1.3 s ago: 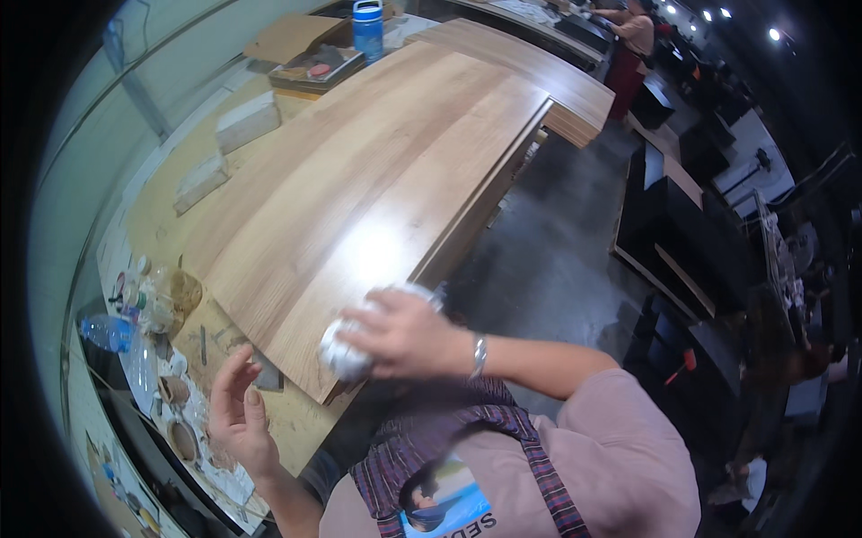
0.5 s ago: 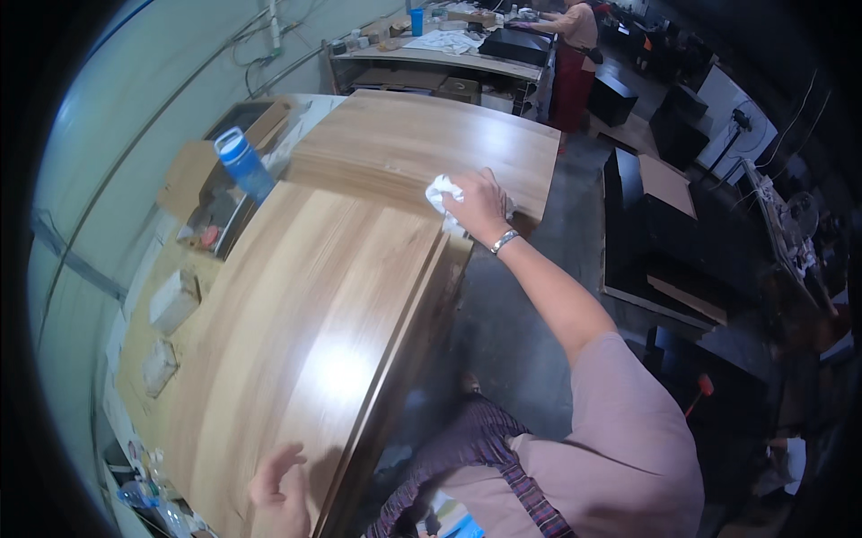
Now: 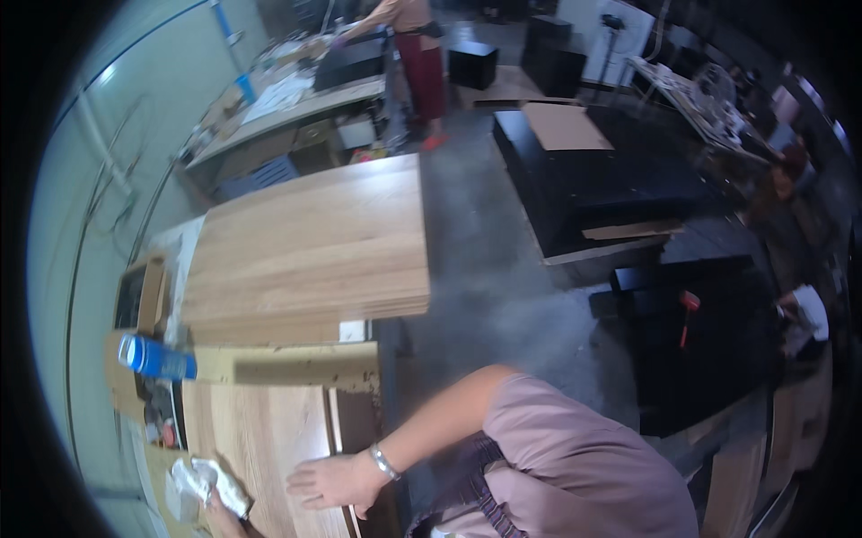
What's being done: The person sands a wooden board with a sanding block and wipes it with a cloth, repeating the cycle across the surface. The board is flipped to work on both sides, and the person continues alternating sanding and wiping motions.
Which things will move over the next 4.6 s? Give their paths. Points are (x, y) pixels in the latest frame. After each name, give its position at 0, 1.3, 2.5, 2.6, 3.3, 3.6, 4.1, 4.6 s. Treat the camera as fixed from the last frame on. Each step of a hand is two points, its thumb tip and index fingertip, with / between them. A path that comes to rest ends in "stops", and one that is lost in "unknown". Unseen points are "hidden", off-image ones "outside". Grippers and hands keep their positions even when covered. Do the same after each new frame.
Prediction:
white cloth: (209, 486) outside (400, 340) (398, 330) (371, 329) (345, 352) outside outside
light wood-grain board: (267, 457) (223, 482) (340, 238) (340, 236) (322, 260) (319, 254) (306, 230) (289, 223)
left hand: (216, 474)/(205, 465) outside (379, 325)/(388, 319) (375, 318)/(384, 312) (358, 307)/(360, 310) (329, 345)/(322, 340) outside outside

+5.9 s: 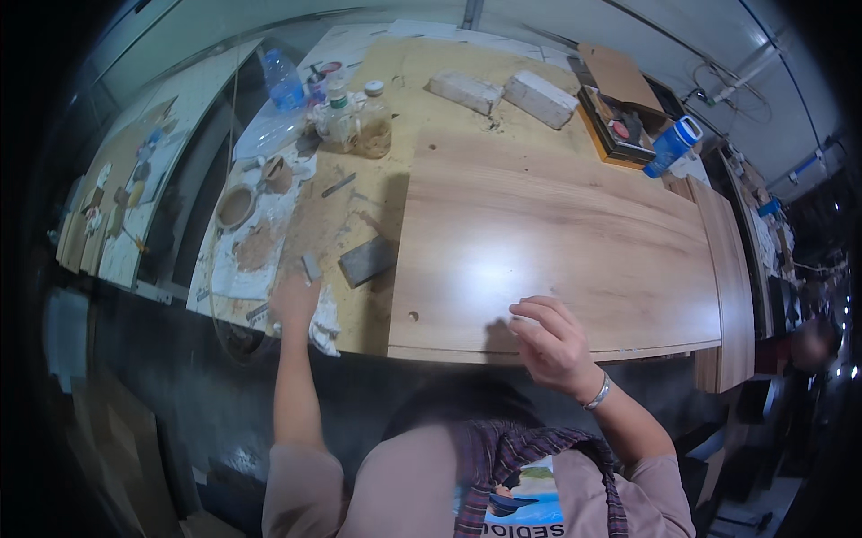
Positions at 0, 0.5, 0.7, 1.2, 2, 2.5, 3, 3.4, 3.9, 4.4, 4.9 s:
white cloth: (323, 324) (325, 316) (338, 330) (333, 313) (327, 285) stops
small gray sanding block: (308, 268) (308, 268) (306, 257) (303, 232) (299, 200) (298, 189) (292, 186) (294, 185) (296, 184) (294, 186) (386, 138)
left hand: (313, 282)/(299, 283) (317, 272)/(302, 277) (315, 273)/(324, 271) (329, 271)/(335, 266) (259, 177)/(259, 178) (259, 187)/(259, 190) (258, 193)/(256, 195) (251, 190)/(251, 193) (249, 201)/(248, 201) (262, 194)/(261, 196) (260, 201)/(255, 192)
right hand: (525, 331)/(517, 322) (520, 330)/(508, 319) (455, 297)/(442, 289) (325, 217)/(321, 214) (292, 187)/(290, 187) (295, 176)/(295, 178) (288, 172)/(284, 174) (290, 172)/(287, 174) (295, 171)/(292, 172) (291, 173)/(289, 173) (383, 128)/(380, 126)

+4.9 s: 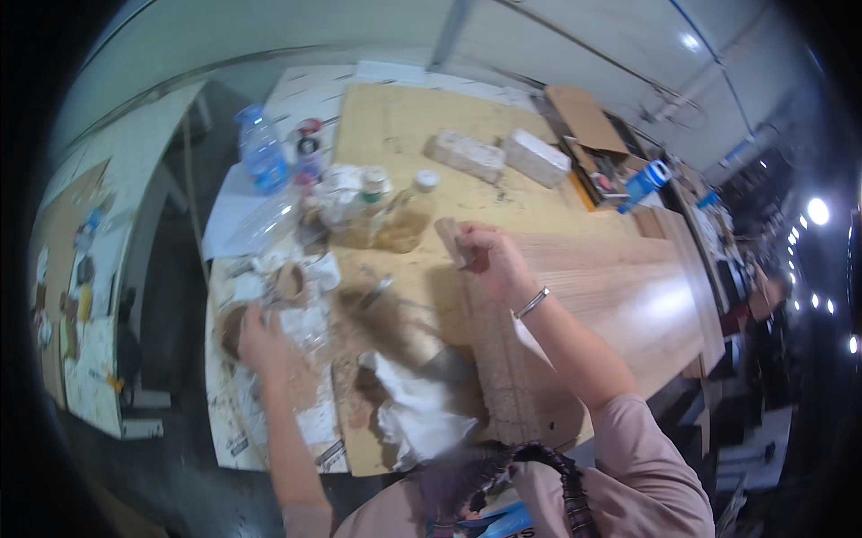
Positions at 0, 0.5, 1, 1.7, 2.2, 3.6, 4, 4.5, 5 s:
white cloth: (415, 414) (421, 419) (440, 441) (450, 395) (590, 384) (644, 247) (508, 233) (479, 235) (518, 231)
small gray sanding block: (451, 242) (492, 228) (494, 228) (585, 225) (641, 230) (672, 245) stops
left hand: (279, 318)/(266, 307) (406, 431)/(416, 412) (428, 418)/(437, 394) (433, 384)/(441, 347) (602, 394)/(594, 365) (656, 243)/(646, 240) (530, 217)/(511, 217) (487, 209)/(470, 195) (521, 225)/(500, 223)
right hand: (465, 239)/(451, 232) (497, 233)/(499, 228) (500, 235)/(504, 233) (585, 231)/(585, 230) (644, 233)/(644, 233) (674, 243)/(670, 246) stops

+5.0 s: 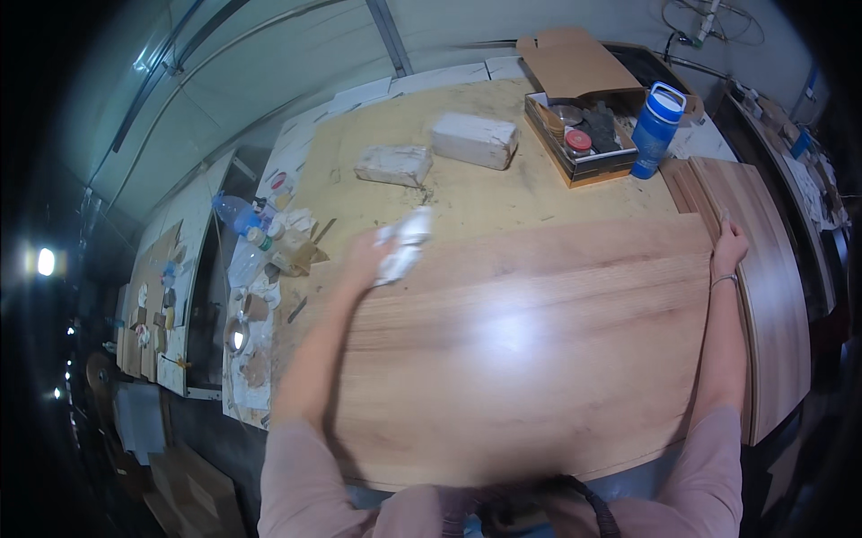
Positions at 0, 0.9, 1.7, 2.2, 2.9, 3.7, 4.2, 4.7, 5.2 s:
white cloth: (401, 246) (599, 211) (316, 256) (376, 291) (439, 323) (346, 353) (253, 405) (326, 415) (301, 432)
small gray sanding block: (725, 218) (701, 208) (717, 219) (674, 459) (747, 399) (420, 499) (292, 481) (295, 489) (285, 436)
left hand: (384, 244)/(373, 244) (608, 208)/(591, 203) (324, 246)/(311, 251) (357, 275)/(365, 266) (429, 326)/(431, 311) (323, 353)/(323, 325) (236, 401)/(242, 397) (319, 416)/(313, 398) (290, 445)/(277, 429)
right hand: (718, 212)/(717, 216) (700, 203)/(698, 214) (719, 214)/(720, 222) (670, 455)/(686, 446) (740, 400)/(749, 393) (418, 497)/(422, 491) (294, 487)/(290, 473) (297, 497)/(297, 477) (293, 483)/(285, 457)

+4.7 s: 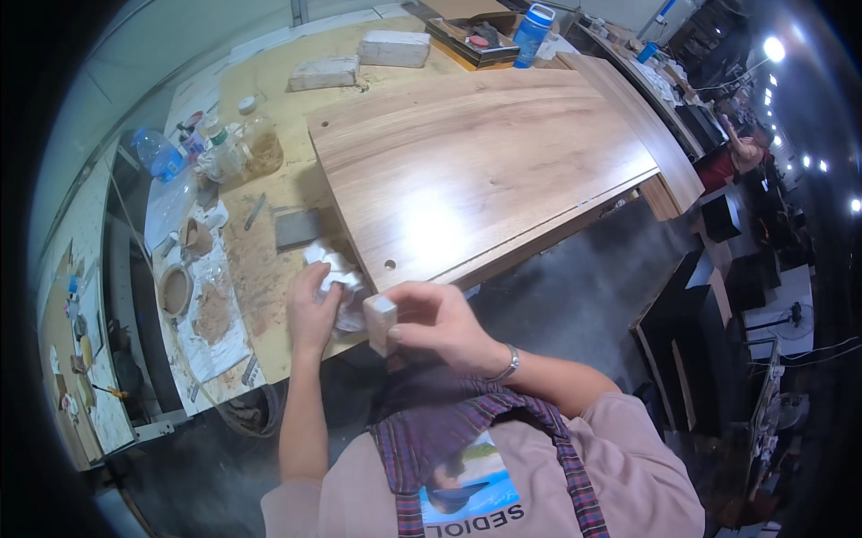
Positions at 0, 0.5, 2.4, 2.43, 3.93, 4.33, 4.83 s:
white cloth: (339, 280) (334, 282) (407, 283) (410, 286) (590, 188) (652, 170) (631, 167)
small gray sanding block: (381, 324) (311, 305) hidden hidden hidden hidden hidden
left hand: (331, 285)/(319, 266) (320, 318)/(300, 297) (408, 194)/(403, 163) (407, 194)/(403, 163) (370, 189)/(376, 160) (472, 174)/(467, 138) (643, 184)/(652, 166)
right hand: (391, 330)/(375, 304) (357, 348)/(340, 300) (457, 281)/(453, 253) (445, 293)/(441, 265) (596, 209)/(594, 190) (655, 169)/(657, 161) (686, 182)/(686, 175)

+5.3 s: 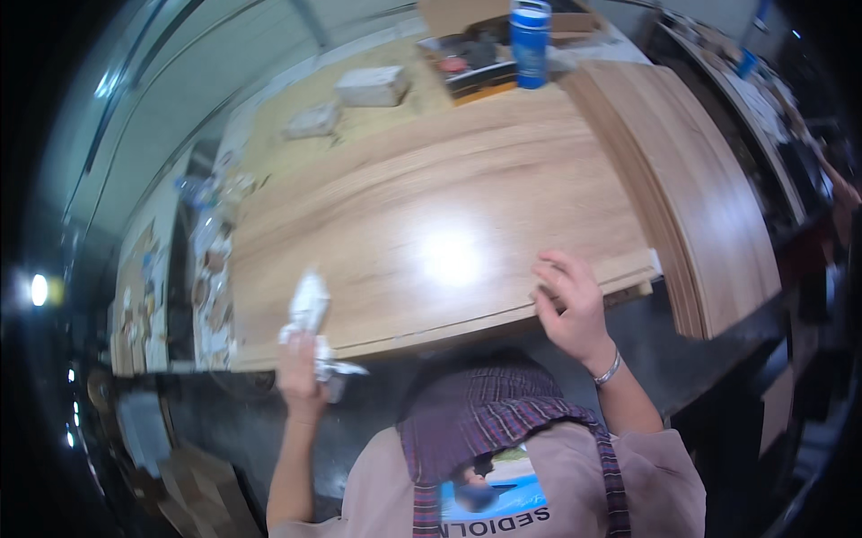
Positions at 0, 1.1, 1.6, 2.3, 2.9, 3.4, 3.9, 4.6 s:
white cloth: (312, 330) (389, 194) (200, 292) (220, 323) (248, 346) (252, 344) (256, 364) (242, 342)
light wood-grain board: (438, 229) (440, 240) (418, 276) (375, 210) (381, 244) (390, 240) (412, 243) (274, 268)
small gray sanding block: hidden hidden hidden hidden hidden hidden (215, 325) (292, 254)
left hand: (313, 364)/(310, 338) (386, 190)/(384, 172) (198, 310)/(191, 286) (206, 299)/(210, 295) (246, 324)/(237, 311) (247, 325)/(243, 312) (241, 347)/(239, 341) (227, 326)/(226, 325)
right hand: (540, 295)/(538, 269) (459, 343)/(443, 320) (478, 355)/(455, 335) (362, 54)/(390, 44) (462, 112)/(481, 111) (615, 168)/(629, 192) (607, 196)/(620, 179) (252, 270)/(249, 258)

